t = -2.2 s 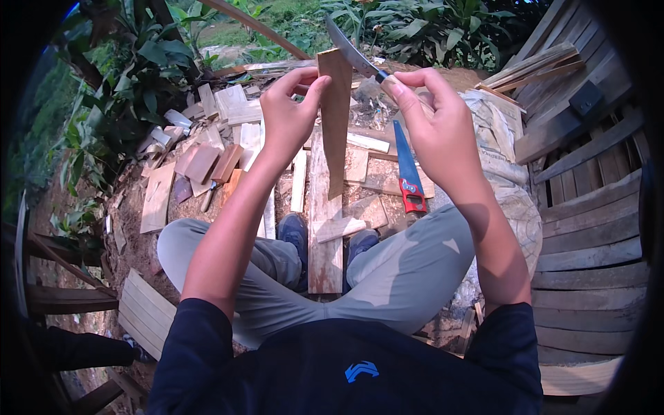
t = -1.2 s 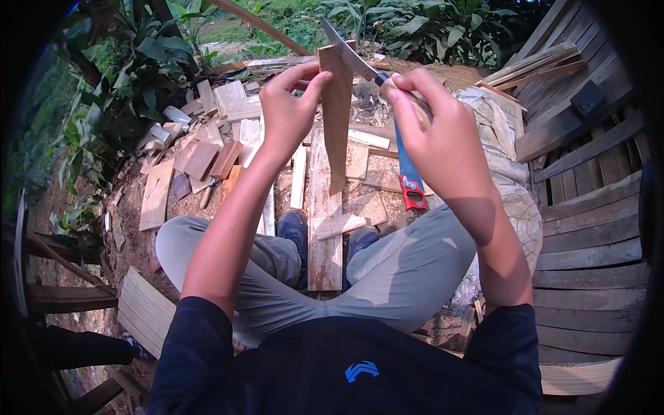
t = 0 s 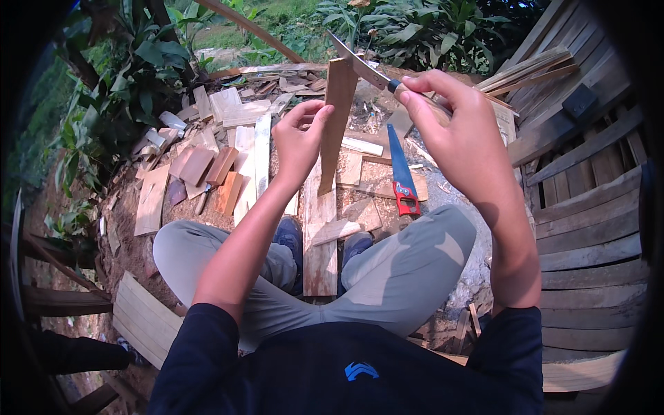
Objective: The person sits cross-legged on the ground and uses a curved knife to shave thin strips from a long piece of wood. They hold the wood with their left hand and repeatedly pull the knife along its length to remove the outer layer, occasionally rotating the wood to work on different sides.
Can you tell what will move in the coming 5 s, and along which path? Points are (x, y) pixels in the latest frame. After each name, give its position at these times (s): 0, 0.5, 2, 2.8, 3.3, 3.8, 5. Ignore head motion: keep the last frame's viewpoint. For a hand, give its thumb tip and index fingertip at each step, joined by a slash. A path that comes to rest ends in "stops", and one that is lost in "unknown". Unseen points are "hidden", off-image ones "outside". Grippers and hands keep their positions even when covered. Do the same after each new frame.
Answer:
curved knife with wooden handle: (388, 83) (428, 36) (424, 46) (428, 72) (436, 41) (393, 55) (341, 115)
thin tapered wooden plank: (335, 124) (333, 88) (347, 96) (353, 124) (350, 116) (302, 99) (309, 165)
left hand: (330, 108)/(323, 101) (327, 103)/(324, 97) (341, 111)/(333, 108) (345, 140)/(341, 135) (339, 135)/(334, 130) (291, 90)/(287, 91) (298, 140)/(293, 135)
right hand: (414, 96)/(415, 87) (456, 65)/(459, 36) (445, 72)/(455, 71) (451, 75)/(456, 68) (462, 47)/(462, 42) (378, 79)/(387, 92) (320, 153)/(331, 145)

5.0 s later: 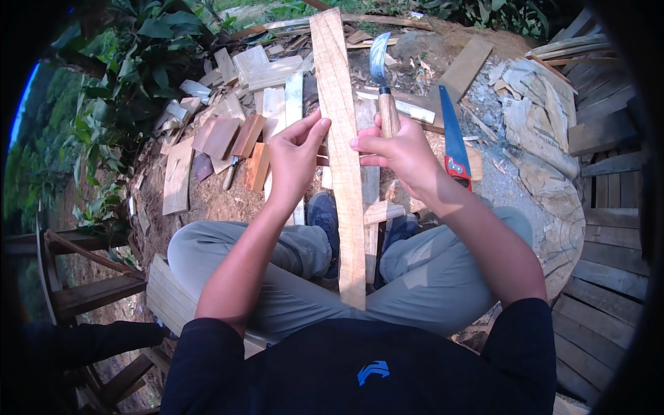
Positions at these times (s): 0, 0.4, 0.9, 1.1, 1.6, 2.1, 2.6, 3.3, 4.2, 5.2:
curved knife with wooden handle: (383, 87) (376, 84) (374, 97) (359, 107) (363, 117) (355, 99) (362, 102) (356, 109) (376, 131) (367, 153)
thin tapered wooden plank: (342, 150) (340, 162) (329, 164) (333, 164) (344, 177) (337, 179) (345, 187) (340, 164) (330, 198) (274, 130)
left hand: (326, 120)/(321, 110) (366, 158)/(361, 145) (333, 141)/(349, 137) (338, 135)/(352, 133) (351, 154)/(359, 151) (340, 142)/(352, 143) (348, 150)/(359, 152) (342, 138)/(349, 141) (343, 138)/(352, 146) (329, 138)/(327, 138)
right hand: (355, 140)/(371, 126) (355, 121)/(367, 123) (381, 111)/(393, 99) (372, 117)/(384, 114) (375, 123)/(392, 122) (361, 108)/(383, 107) (367, 109)/(386, 105) (364, 120)/(377, 115) (385, 134)/(397, 139) (377, 154)/(387, 169)

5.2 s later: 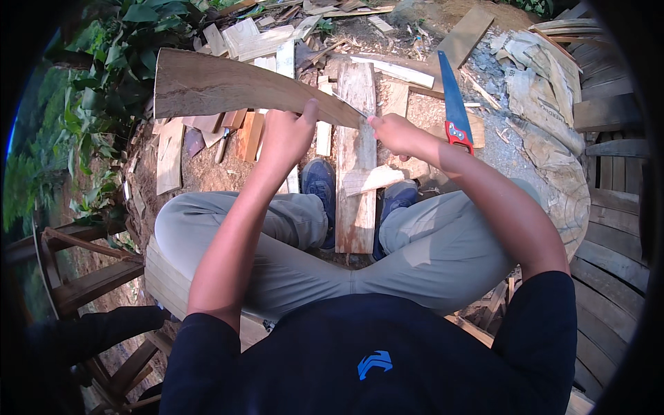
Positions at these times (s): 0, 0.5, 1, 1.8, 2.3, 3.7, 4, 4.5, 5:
curved knife with wooden handle: (363, 115) (359, 111) (354, 76) (302, 125) (304, 123) (348, 38) (350, 36) (350, 10) (359, 12)
thin tapered wooden plank: (259, 91) (248, 97) (225, 85) (151, 278) (185, 301) (240, 239) stops
long thick rough wooden plank: (285, 67) (285, 67) (285, 67) (285, 67) (285, 67) (292, 93) (301, 95) (299, 69) (296, 78)
left hand: (319, 97)/(318, 99) (291, 98)/(283, 99) (263, 81)/(265, 88) (167, 244)/(169, 240) (201, 264)/(206, 260) (177, 213)/(182, 208) (175, 214)/(182, 198) (169, 220)/(175, 214) (169, 222)/(173, 213)
right hand: (373, 115)/(384, 132) (360, 118)/(373, 115) (363, 81)/(368, 97) (293, 144)/(306, 137) (297, 148)/(304, 140) (326, 73)/(325, 73) (327, 57)/(326, 62) (309, 65)/(312, 66) (328, 52)/(335, 48)

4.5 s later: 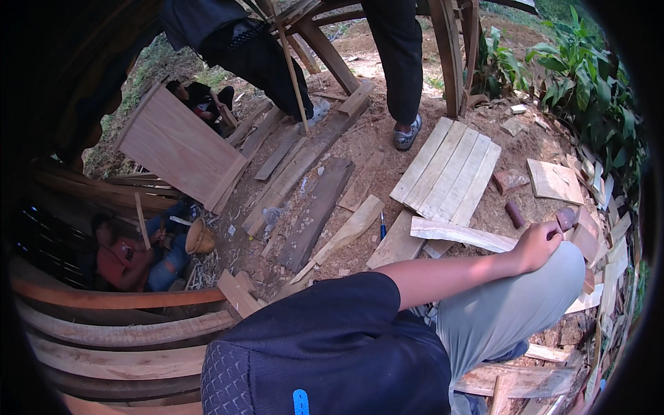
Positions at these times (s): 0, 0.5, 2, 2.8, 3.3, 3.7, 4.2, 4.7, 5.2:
curved knife with wooden handle: hidden hidden (571, 401) hidden hidden outside outside (533, 400) (528, 405)
long thick rough wooden plank: (594, 368) (594, 371) hidden hidden hidden hidden (595, 361) (590, 355) (589, 358)
right hand: (587, 349)/(586, 349) (590, 371)/(589, 375) (553, 390)/(562, 394) (566, 395)/(571, 407) (567, 397)/(571, 396) outside outside (516, 409)/(512, 411) (517, 407)/(512, 410)

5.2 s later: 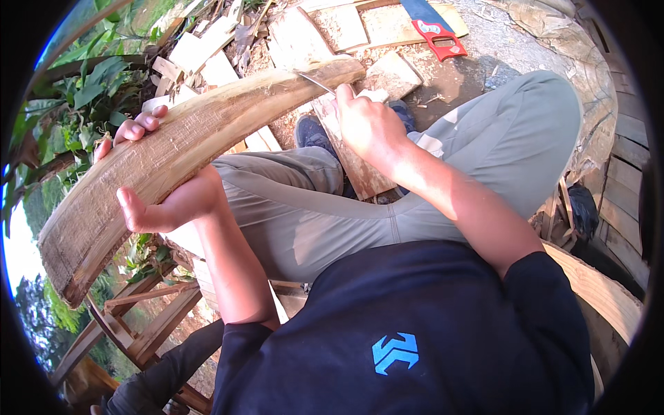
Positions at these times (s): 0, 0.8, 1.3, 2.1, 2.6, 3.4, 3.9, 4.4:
curved knife with wooden handle: (326, 88) (338, 79) (323, 89) (349, 80) (340, 81) (316, 90) (293, 88) (342, 69)
long thick rough wooden plank: (187, 137) (196, 125) (193, 126) (197, 122) (193, 135) (181, 143) (179, 146) (183, 130)
left hand: (120, 199)/(106, 141) (116, 189)/(106, 132) (110, 187)/(103, 132) (113, 185)/(105, 130) (116, 185)/(105, 131) (119, 184)/(103, 129) (122, 186)/(100, 145) (116, 178)/(101, 143)
right hand: (339, 106)/(350, 103) (350, 97)/(356, 96) (348, 113)/(352, 108) (350, 95)/(361, 98) (348, 100)/(357, 101) (344, 97)/(354, 103) (325, 92)/(343, 100) (349, 76)/(366, 88)

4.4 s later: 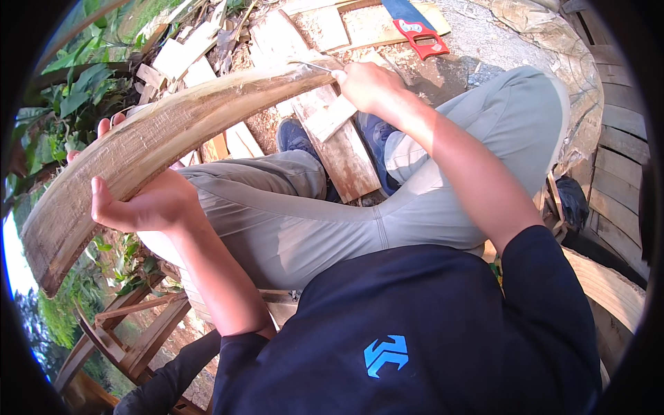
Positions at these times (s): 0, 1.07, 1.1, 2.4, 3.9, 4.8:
curved knife with wooden handle: (324, 68) (273, 77) (270, 81) (285, 72) (317, 78) (382, 73)
long thick rough wooden plank: (161, 133) (165, 133) (165, 136) (169, 112) (177, 107) (171, 119)
left hand: (94, 183)/(81, 148) (95, 196)/(81, 150) (94, 197)/(78, 152) (117, 132)/(115, 132) (115, 125)/(116, 134) (126, 132)/(128, 126)
right hand: (330, 75)/(348, 87) (301, 82)/(313, 90) (297, 86)/(309, 95) (303, 86)/(308, 99) (322, 86)/(326, 99) (356, 91)/(373, 90)

